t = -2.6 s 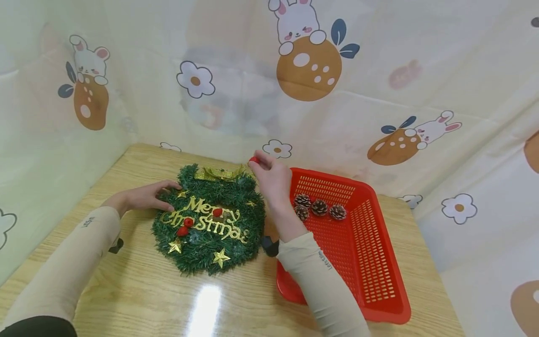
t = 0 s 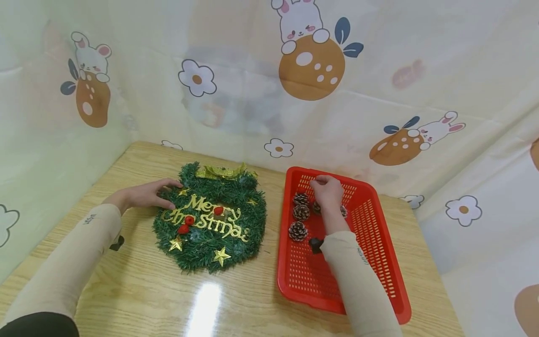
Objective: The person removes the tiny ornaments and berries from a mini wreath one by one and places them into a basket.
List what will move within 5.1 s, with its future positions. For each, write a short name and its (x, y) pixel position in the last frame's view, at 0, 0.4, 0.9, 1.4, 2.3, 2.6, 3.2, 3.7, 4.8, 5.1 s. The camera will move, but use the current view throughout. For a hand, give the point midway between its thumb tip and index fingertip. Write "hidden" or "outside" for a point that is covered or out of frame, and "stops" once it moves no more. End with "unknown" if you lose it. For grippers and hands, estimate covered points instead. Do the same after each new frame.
right hand: (320, 178) (317, 159) (291, 143) (261, 149) (228, 186) (230, 194) (233, 200) (232, 201) (229, 202) (224, 195)

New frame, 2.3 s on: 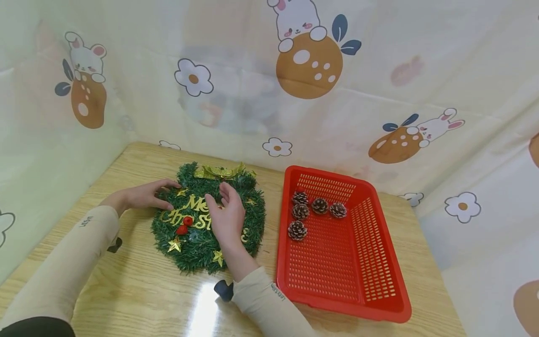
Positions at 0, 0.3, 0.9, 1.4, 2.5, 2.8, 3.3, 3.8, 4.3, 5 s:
small red berry: (217, 210) (217, 210) (217, 210) (218, 210) (217, 206) (212, 200) (220, 181) (253, 160) (290, 161) (311, 167)
right hand: (226, 187) (229, 194) (232, 200) (230, 201) (227, 202) (222, 195) (231, 177) (263, 157) (299, 157) (321, 163)

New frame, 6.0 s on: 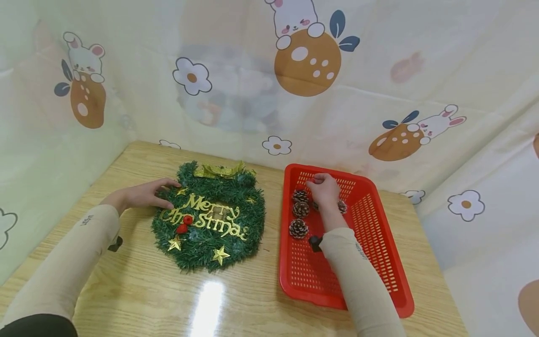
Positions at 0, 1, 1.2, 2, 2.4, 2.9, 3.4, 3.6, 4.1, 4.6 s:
small red berry: (313, 181) hidden hidden hidden (326, 227) stops
right hand: (318, 179) (322, 171) (322, 165) (287, 144) (259, 146) (229, 160) (205, 183) (201, 191) (197, 205) (197, 210)

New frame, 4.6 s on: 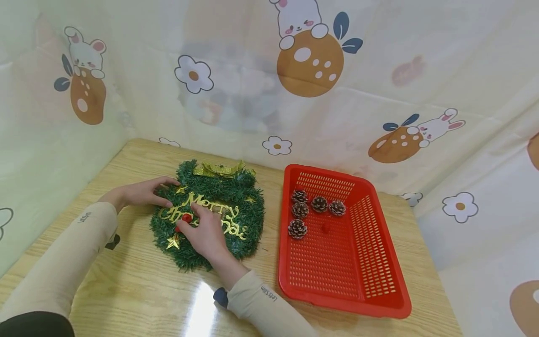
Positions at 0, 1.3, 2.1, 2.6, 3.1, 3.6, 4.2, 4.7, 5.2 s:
small red berry: (187, 217) (187, 216) (186, 215) (193, 195) (215, 168) (264, 152) (305, 160) hidden hidden
right hand: (197, 209) (196, 209) (195, 210) (204, 190) (224, 165) (271, 149) (314, 157) (322, 169) (319, 174)

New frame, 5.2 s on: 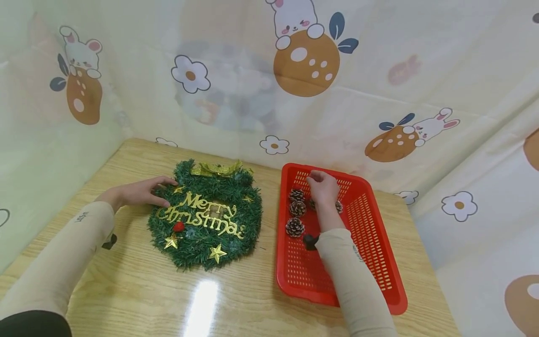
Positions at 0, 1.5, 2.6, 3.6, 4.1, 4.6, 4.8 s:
right hand: (316, 174) (293, 155) (229, 162) (189, 208) (186, 216) (186, 221) (186, 221)

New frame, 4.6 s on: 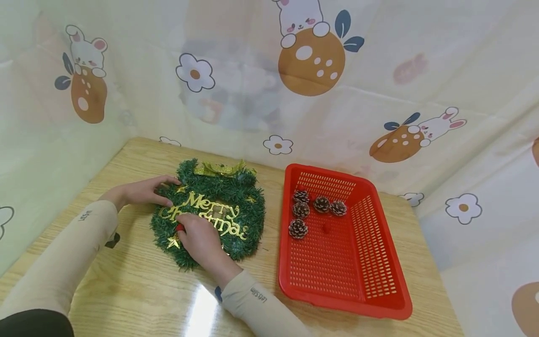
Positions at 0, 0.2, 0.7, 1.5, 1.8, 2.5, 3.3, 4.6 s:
small red berry: (180, 227) (180, 226) (184, 217) (198, 173) (216, 158) (286, 138) (318, 160) hidden
right hand: (189, 221) (189, 220) (191, 211) (205, 170) (223, 155) (293, 136) (324, 157) (320, 184)

